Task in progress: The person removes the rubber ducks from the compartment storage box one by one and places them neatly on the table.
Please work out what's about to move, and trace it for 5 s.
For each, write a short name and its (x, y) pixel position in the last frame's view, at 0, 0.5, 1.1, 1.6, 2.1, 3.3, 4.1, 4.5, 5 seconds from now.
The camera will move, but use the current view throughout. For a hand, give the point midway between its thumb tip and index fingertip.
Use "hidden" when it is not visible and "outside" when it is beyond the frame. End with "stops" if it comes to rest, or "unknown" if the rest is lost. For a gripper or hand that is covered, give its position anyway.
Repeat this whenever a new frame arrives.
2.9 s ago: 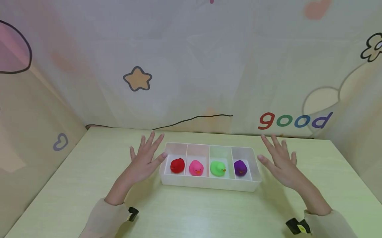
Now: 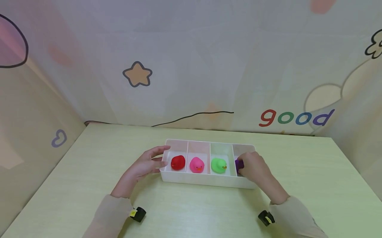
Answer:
purple rubber duck: (239, 165) (244, 155) (270, 153) (276, 165) (272, 175) stops
right hand: (236, 163) (245, 155) (269, 152) (274, 162) (269, 171) (269, 170) (249, 155) (231, 155) (220, 157)

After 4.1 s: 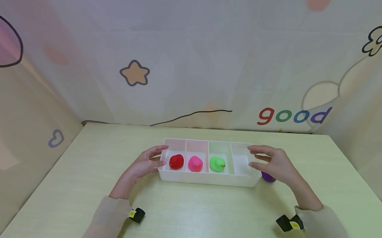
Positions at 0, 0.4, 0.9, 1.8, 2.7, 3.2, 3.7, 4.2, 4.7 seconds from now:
green rubber duck: (217, 164) (217, 164) (217, 164) (216, 165) (216, 159) (222, 156) (241, 152) (265, 152) (285, 163)
right hand: (247, 154) (230, 154) (218, 155) (216, 161) (218, 157) (223, 155) (243, 151) (265, 151) (283, 160)

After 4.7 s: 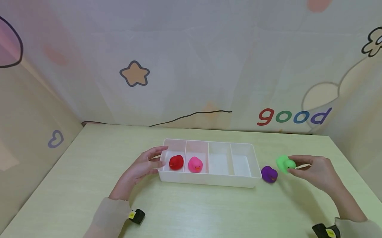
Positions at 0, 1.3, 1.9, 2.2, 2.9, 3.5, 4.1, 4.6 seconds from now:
green rubber duck: (285, 164) (287, 176) stops
right hand: (283, 161) (284, 172) (283, 166) (273, 161) (242, 155) (216, 152) (197, 153) (194, 159)

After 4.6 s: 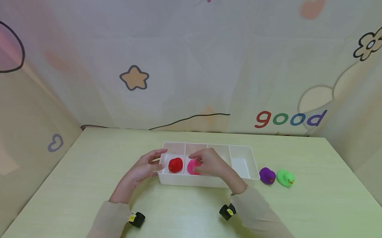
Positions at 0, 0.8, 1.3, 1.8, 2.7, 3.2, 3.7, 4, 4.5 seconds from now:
pink rubber duck: (193, 167) (191, 169) (191, 167) (190, 167) (199, 159) (214, 155) (235, 152) (248, 151) (284, 152)
right hand: (193, 161) (196, 166) (196, 165) (194, 165) (200, 157) (215, 153) (235, 151) (248, 148) (282, 149)

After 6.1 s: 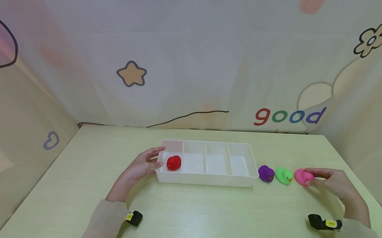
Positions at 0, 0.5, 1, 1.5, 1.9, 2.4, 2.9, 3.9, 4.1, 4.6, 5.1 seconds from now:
red rubber duck: (174, 163) (174, 163) (174, 163) (174, 163) (174, 163) (174, 163) (174, 163) hidden hidden hidden (166, 158)
right hand: (298, 172) (298, 172) (300, 153) (268, 150) (241, 148) (205, 150) (179, 151) (171, 159) (169, 159) (167, 161) (169, 157)

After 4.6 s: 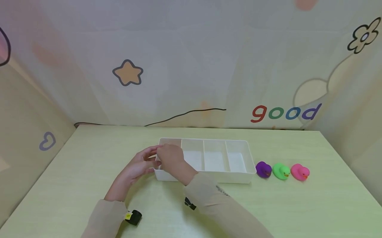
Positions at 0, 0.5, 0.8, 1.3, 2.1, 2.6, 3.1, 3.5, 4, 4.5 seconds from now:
red rubber duck: hidden (164, 157) (168, 151) (180, 151) (211, 151) (238, 151) (263, 153) (282, 156) (300, 157) (315, 161)
right hand: (166, 160) (167, 156) (171, 151) (181, 150) (212, 149) (239, 148) (263, 149) (279, 152) (296, 153) (308, 157)

